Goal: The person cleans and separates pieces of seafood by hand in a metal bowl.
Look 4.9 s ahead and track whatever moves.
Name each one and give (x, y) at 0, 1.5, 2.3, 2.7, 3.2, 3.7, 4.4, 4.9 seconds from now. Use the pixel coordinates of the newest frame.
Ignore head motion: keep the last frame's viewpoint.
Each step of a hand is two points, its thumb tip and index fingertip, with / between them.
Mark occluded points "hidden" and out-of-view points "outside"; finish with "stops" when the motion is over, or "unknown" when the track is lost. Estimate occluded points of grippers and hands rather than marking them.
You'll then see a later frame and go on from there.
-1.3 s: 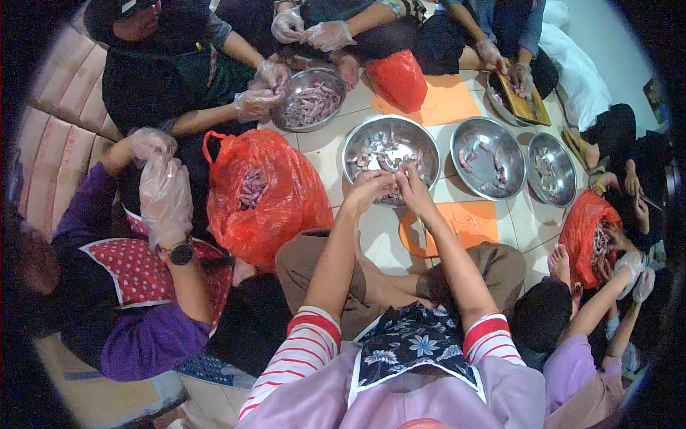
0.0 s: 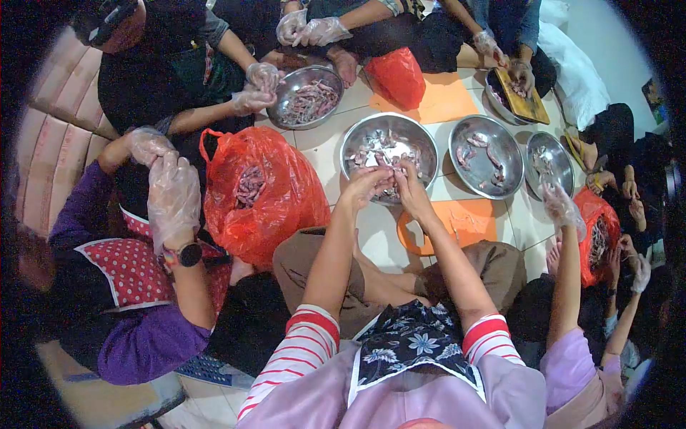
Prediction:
black-handled kitchen knife: hidden (410, 206) (413, 211) (415, 213) (440, 199) (419, 246) (517, 243) (539, 102)
handful of small squid pieces: (392, 172) (392, 174) (391, 171) (396, 182) (369, 170) (369, 180) (387, 194) (373, 174)
left hand: (389, 172)/(390, 172) (392, 175)/(392, 176) (389, 171)/(390, 170) (397, 184)/(397, 183) (373, 161)/(377, 161) (372, 174)/(371, 166) (389, 180)/(394, 171) (375, 161)/(380, 161)
right hand: (399, 173)/(398, 166) (397, 171)/(399, 169) (402, 178)/(400, 163) (403, 175)/(403, 173) (450, 173)/(432, 168) (430, 228)/(407, 220) (576, 216)/(563, 177) (555, 47)/(490, 37)

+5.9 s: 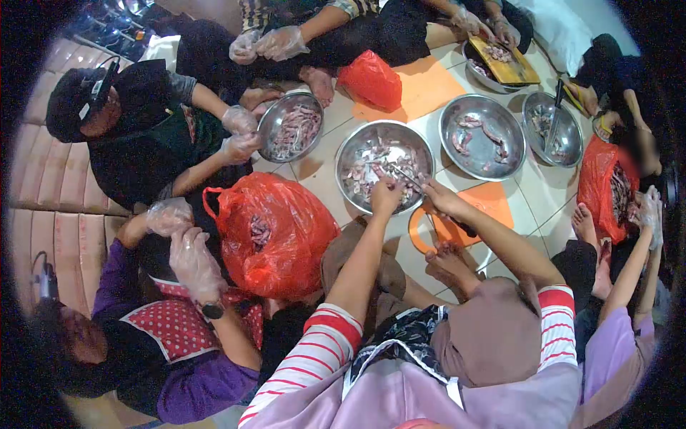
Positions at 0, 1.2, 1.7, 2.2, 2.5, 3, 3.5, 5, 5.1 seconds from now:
black-handled kitchen knife: (431, 199) (418, 215) (422, 217) (426, 195) (419, 217) (418, 220) (425, 206) (422, 221) (422, 224)
handful of small squid pieces: (392, 183) (391, 199) (396, 200) (380, 199) (389, 200) (393, 204) (385, 203) (393, 199) (395, 202)
left hand: (399, 183)/(394, 185) (394, 201)/(391, 200) (400, 203)/(398, 201) (384, 200)/(386, 194) (390, 203)/(386, 199) (394, 207)/(393, 204) (388, 203)/(389, 196) (391, 202)/(392, 196) (394, 203)/(394, 199)
right hand: (424, 184)/(422, 195) (404, 201)/(400, 190) (402, 196)/(405, 191) (408, 182)/(412, 169) (401, 204)/(397, 190) (397, 201)/(401, 196) (408, 186)/(413, 187) (402, 200)/(398, 188) (403, 205)/(403, 196)

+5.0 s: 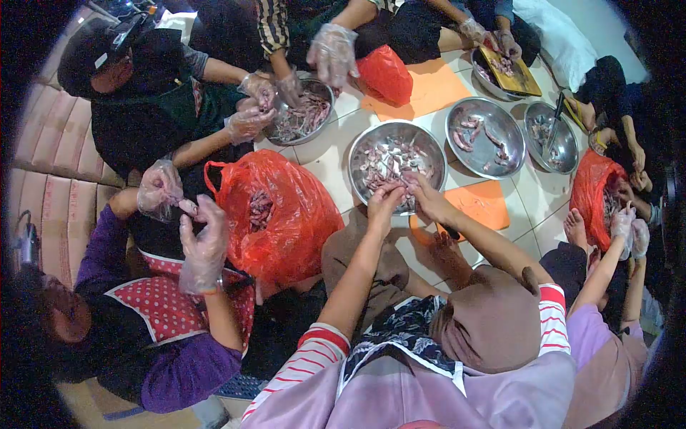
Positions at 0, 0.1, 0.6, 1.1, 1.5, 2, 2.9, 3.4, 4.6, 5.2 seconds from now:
black-handled kitchen knife: (429, 208) (428, 212) (434, 214) (452, 186) (451, 192) (440, 204) (441, 201) (440, 203) (439, 178) (439, 195)
handful of small squid pieces: (401, 186) (403, 189) (412, 195) (405, 169) (407, 174) (407, 175) (404, 183) (405, 189) (396, 199) (408, 190)
left hand: (399, 188)/(399, 183) (402, 190)/(401, 186) (416, 201)/(416, 200) (407, 177)/(414, 169) (412, 179)/(412, 170) (407, 181)/(410, 173) (407, 184)/(407, 178) (405, 185)/(408, 188) (396, 184)/(403, 190) (407, 188)/(407, 194)
right hand: (412, 186)/(408, 175) (412, 191)/(410, 184) (415, 186)/(418, 181) (440, 157)/(435, 164) (440, 166)/(435, 171) (423, 184)/(417, 167) (429, 177)/(425, 169) (424, 190)/(417, 173) (430, 165)/(429, 166) (417, 186)/(416, 184)

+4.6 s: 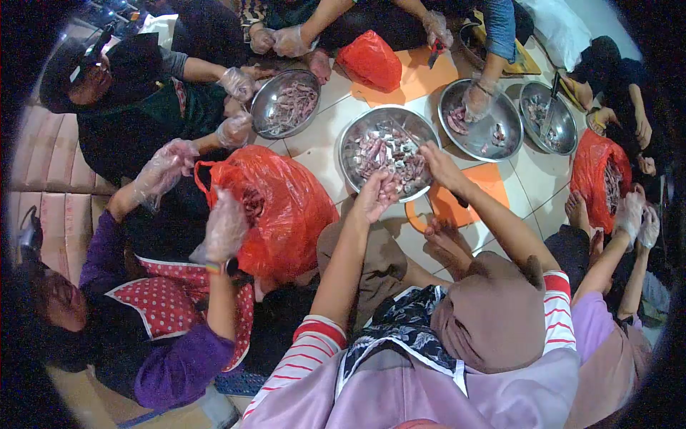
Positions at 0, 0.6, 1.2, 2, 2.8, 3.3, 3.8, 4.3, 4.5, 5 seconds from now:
black-handled kitchen knife: (432, 163) (433, 181) (434, 180) (422, 184) (424, 189) (423, 186) (422, 184) (420, 181) (421, 181) (416, 173)
handful of small squid pieces: (388, 187) (400, 177) (398, 179) (395, 177) (395, 180) (398, 183) (393, 178) (396, 175) (398, 176) (393, 173)
left hand: (387, 171)/(394, 178) (399, 175)/(400, 181) (398, 180)/(403, 178) (398, 175)/(403, 176) (397, 173)/(401, 176) (403, 181)/(406, 187) (402, 172)/(407, 175) (397, 168)/(402, 176) (402, 173)/(402, 173) (393, 163)/(398, 169)
right hand: (422, 150)/(421, 151) (409, 173)/(408, 170) (412, 179)/(412, 171) (407, 185)/(405, 171) (408, 183)/(406, 173) (411, 181)/(409, 172) (410, 179)/(409, 170) (408, 178)/(407, 164) (406, 174)/(407, 159) (405, 164)/(407, 153)

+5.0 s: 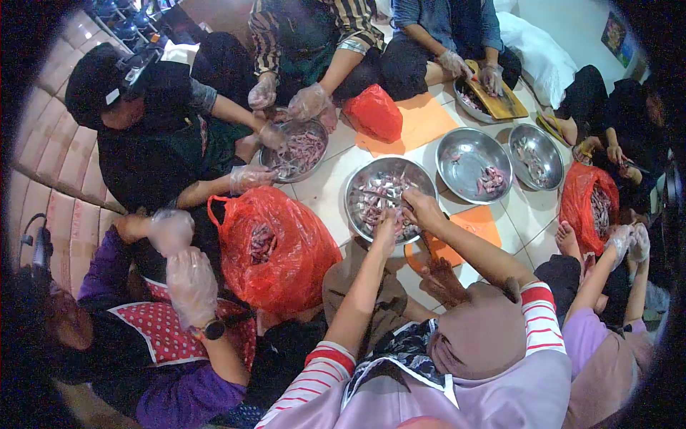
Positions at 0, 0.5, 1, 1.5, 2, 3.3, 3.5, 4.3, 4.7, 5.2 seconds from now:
black-handled kitchen knife: (416, 217) (436, 190) (430, 161) (449, 180) (474, 200) (494, 218) (490, 201) (421, 230) stops
left hand: (395, 208)/(399, 213) (391, 220)/(395, 221) (381, 213)/(386, 219) (385, 214)/(390, 215) (386, 214)/(389, 213) (392, 215)/(395, 212) (396, 216)/(397, 213) (393, 219)/(398, 217) (389, 217)/(392, 218) (390, 216)/(393, 220)
right hand: (406, 209)/(408, 199) (424, 174)/(427, 172) (413, 156)/(415, 162) (433, 182)/(437, 186) (475, 215)/(475, 212) (481, 220)/(486, 219) (466, 190)/(469, 193) (413, 223)/(410, 206) (409, 223)/(403, 207) (407, 223)/(398, 208)

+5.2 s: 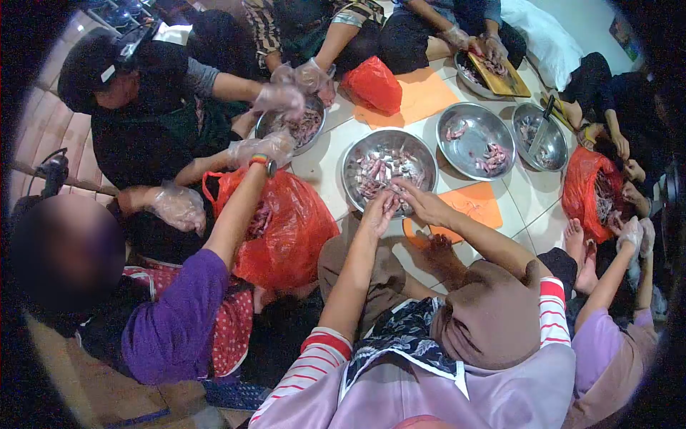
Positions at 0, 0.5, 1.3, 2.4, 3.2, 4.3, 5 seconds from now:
left hand: (388, 189)/(391, 193) (397, 195)/(399, 197) (388, 190)/(391, 188) (391, 191)/(392, 185) (399, 200)/(401, 198) (394, 196)/(397, 196) (388, 189)/(391, 186)

